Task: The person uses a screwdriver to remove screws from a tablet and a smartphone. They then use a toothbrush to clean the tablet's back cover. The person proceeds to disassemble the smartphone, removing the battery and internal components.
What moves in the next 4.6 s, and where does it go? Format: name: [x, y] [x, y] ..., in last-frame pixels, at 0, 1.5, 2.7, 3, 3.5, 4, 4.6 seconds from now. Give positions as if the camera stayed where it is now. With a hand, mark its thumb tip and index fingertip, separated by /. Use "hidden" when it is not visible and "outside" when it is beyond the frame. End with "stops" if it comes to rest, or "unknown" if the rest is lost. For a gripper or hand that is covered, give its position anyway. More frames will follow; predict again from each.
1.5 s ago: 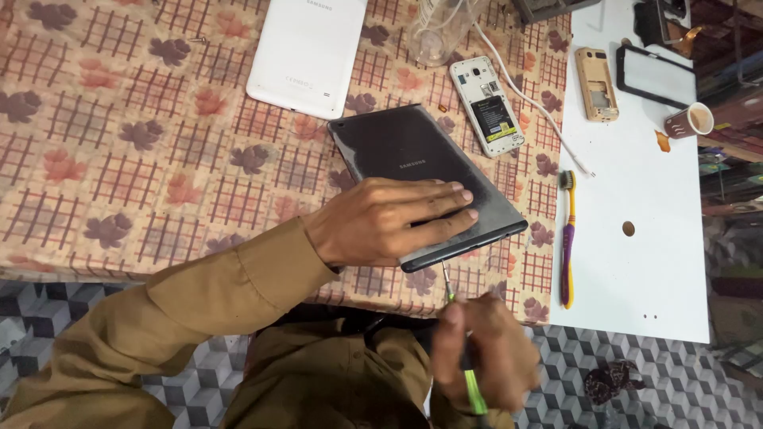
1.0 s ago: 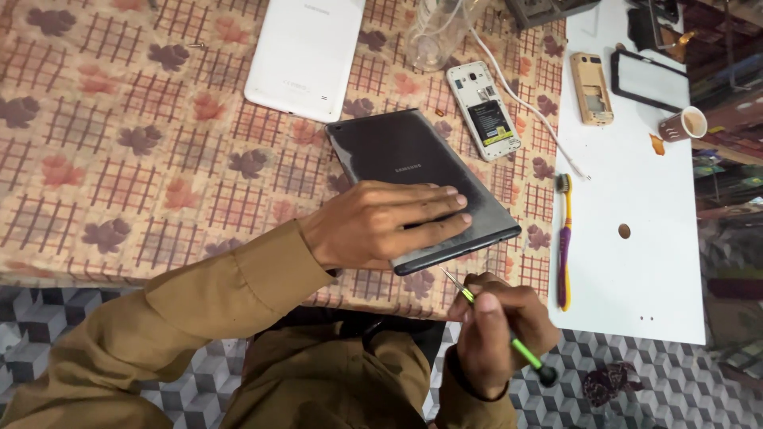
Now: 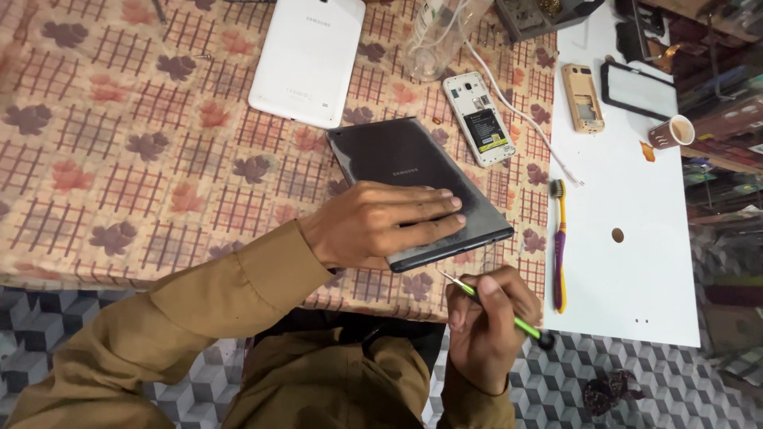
green and black screwdriver: [498, 310] [495, 324] [479, 345] [452, 343] [480, 294] [459, 337] [481, 304]
right hand: [491, 277]/[477, 299] [499, 289]/[482, 287] [479, 317]/[465, 315] [452, 306]/[445, 299] [469, 269]/[452, 283] [458, 305]/[447, 296] [470, 275]/[443, 291]

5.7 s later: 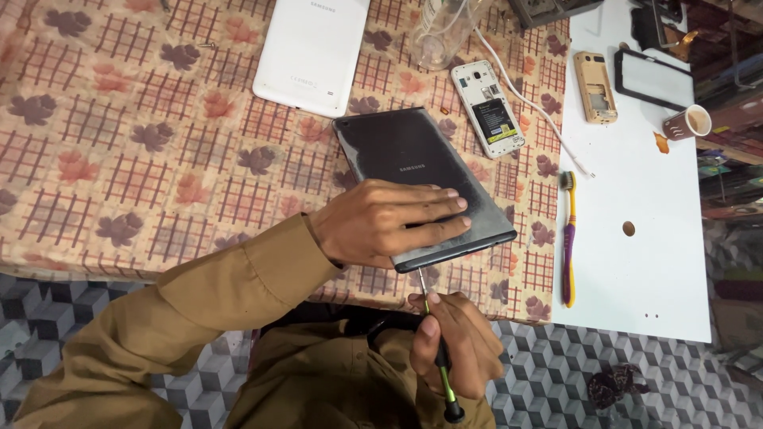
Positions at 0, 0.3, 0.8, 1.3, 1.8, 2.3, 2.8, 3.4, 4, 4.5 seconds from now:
dark grey Samsung tablet: [420, 184] [419, 182] [420, 186] [417, 184] [416, 184] [415, 186] [416, 188] [418, 189] [449, 213] [444, 231]
green and black screwdriver: [439, 346] [428, 350] [495, 331] [498, 322] [506, 331] [581, 269] [552, 172] [551, 179] stops
left hand: [435, 236]/[465, 226] [437, 237]/[463, 224] [437, 244]/[462, 228] [439, 246]/[463, 226] [436, 242]/[457, 231] [434, 243]/[454, 235] [433, 243]/[456, 239] [439, 247]/[450, 239] [438, 224]/[445, 221] [463, 243]/[470, 235]
right hand: [435, 307]/[433, 296] [431, 298]/[430, 289] [504, 299]/[519, 303] [510, 279]/[497, 279] [511, 276]/[496, 285] [529, 261]/[532, 257] [538, 178]/[551, 193] [458, 261]/[459, 241] [534, 262]/[524, 257] [512, 283]/[534, 262]

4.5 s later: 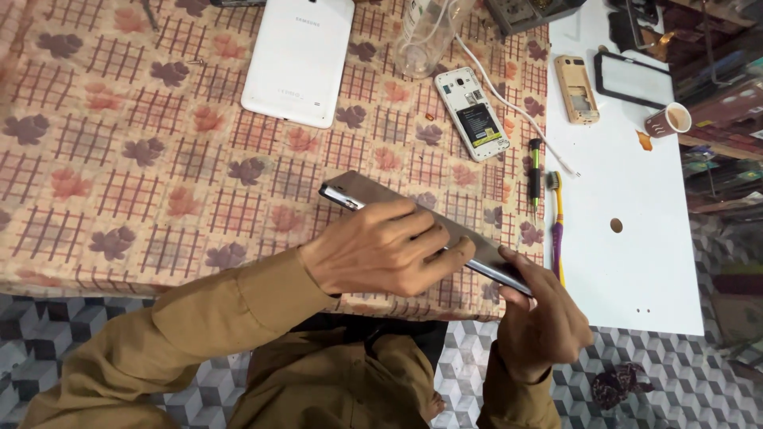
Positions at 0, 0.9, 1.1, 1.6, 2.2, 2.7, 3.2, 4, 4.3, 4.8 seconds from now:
dark grey Samsung tablet: [432, 232] [440, 233] [443, 227] [446, 213] [442, 233] [422, 240] [414, 216] stops
left hand: [451, 244]/[457, 235] [403, 213]/[407, 211] [410, 225]/[414, 204] [364, 184]/[374, 166] [371, 210]/[371, 202] [355, 239]/[361, 237] [342, 245]/[353, 237] [349, 273]/[366, 224] [362, 272]/[397, 193] [388, 273]/[418, 192]
right hand: [499, 280]/[520, 259] [519, 260]/[517, 254] [529, 254]/[522, 248] [531, 247]/[531, 241] [513, 268]/[518, 253] [493, 275]/[502, 261] [476, 269]/[476, 246] [473, 272]/[480, 248] [564, 236]/[586, 218] [552, 245]/[550, 232]

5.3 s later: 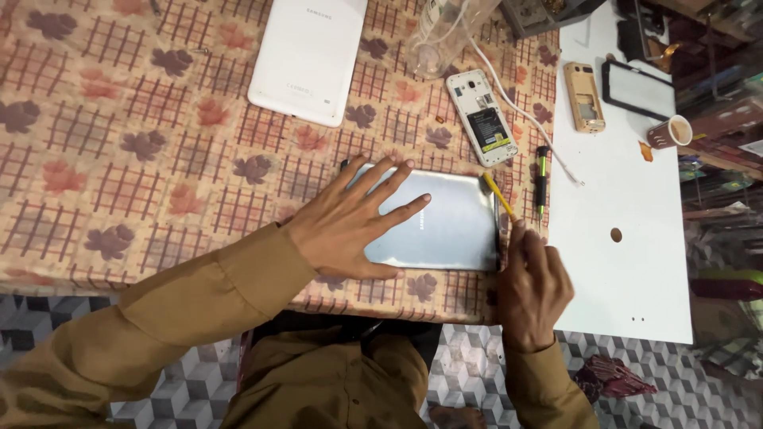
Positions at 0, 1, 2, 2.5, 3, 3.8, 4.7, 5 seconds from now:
yellow and purple toothbrush: [520, 229] [477, 272] [443, 245] [422, 225] [533, 251] [585, 241] stops
left hand: [396, 277]/[426, 195] [372, 277]/[405, 169] [335, 281]/[393, 160] [338, 284]/[383, 149] [349, 278]/[402, 162] [356, 277]/[416, 174] [349, 281]/[414, 189] [351, 281]/[416, 192]
right hand: [524, 240]/[523, 225] [493, 279]/[483, 265] [457, 257]/[449, 237] [448, 238]/[434, 216] [538, 263]/[535, 246] [468, 292]/[481, 221] [451, 183]/[445, 163] [448, 162]/[445, 160]

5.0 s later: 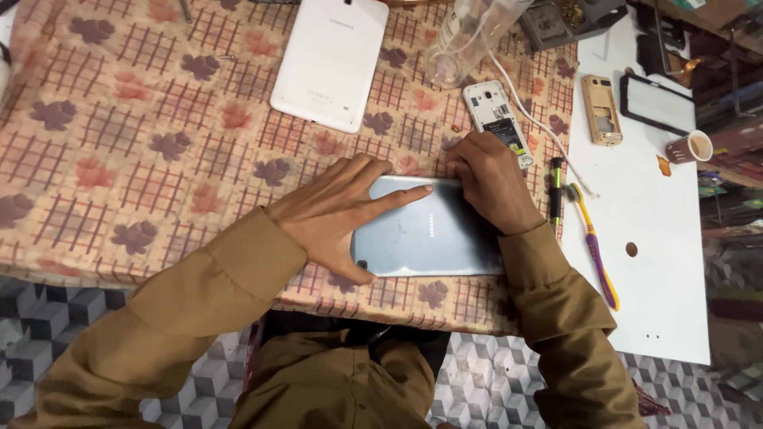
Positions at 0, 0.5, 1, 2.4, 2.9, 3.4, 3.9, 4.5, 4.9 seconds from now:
dark grey Samsung tablet: [429, 226] [428, 224] [427, 226] [368, 181] [370, 179] [377, 150] [376, 146] [378, 146] [372, 147]
white smartphone with exposed battery: [497, 124] [497, 124] [497, 124] [497, 124] [494, 120] [496, 120] [513, 144] [458, 237] [442, 251]
white Samsung tablet: [330, 62] [330, 62] [330, 62] [330, 62] [330, 62] [333, 29] [329, 38] stops
left hand: [358, 281]/[425, 193] [359, 280]/[423, 188] [357, 283]/[423, 190] [309, 252]/[338, 141] [346, 238]/[377, 141] [344, 205]/[375, 110] [346, 201]/[369, 107] [360, 202]/[380, 121] [364, 218]/[395, 159]
right hand: [456, 165]/[454, 162] [529, 116]/[524, 111] [531, 145]/[541, 142] [524, 136]/[517, 118] [495, 148]/[522, 122] [493, 155]/[523, 132] [527, 170]/[540, 144] [482, 260]/[487, 230] [471, 267]/[474, 232]

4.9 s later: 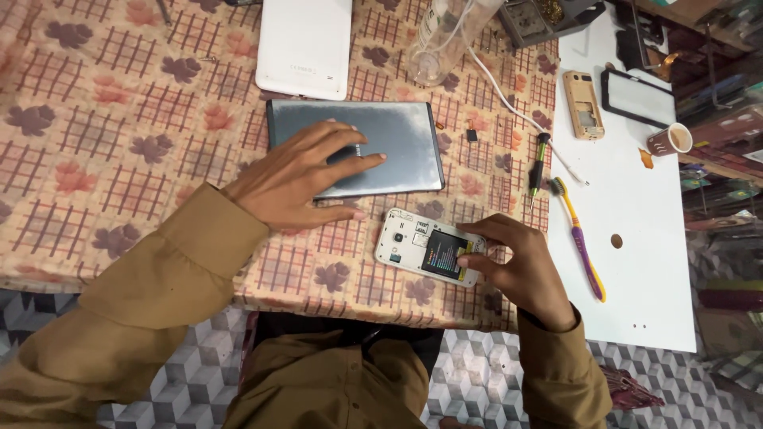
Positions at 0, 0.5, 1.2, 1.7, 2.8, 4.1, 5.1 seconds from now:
green and black screwdriver: [538, 168] [538, 168] [538, 168] [538, 168] [538, 168] [538, 168] [551, 192]
left hand: [352, 219]/[380, 159] [354, 207]/[373, 161] [348, 207]/[371, 163] [349, 206]/[371, 163] [360, 186]/[362, 164] [441, 219]/[449, 213] [440, 221]/[446, 204]
right hand: [460, 264]/[462, 229] [509, 131]/[511, 117] [502, 130]/[491, 116] [504, 151]/[501, 132] [486, 171]/[483, 174] [452, 222]/[470, 215] [560, 206]/[628, 169]

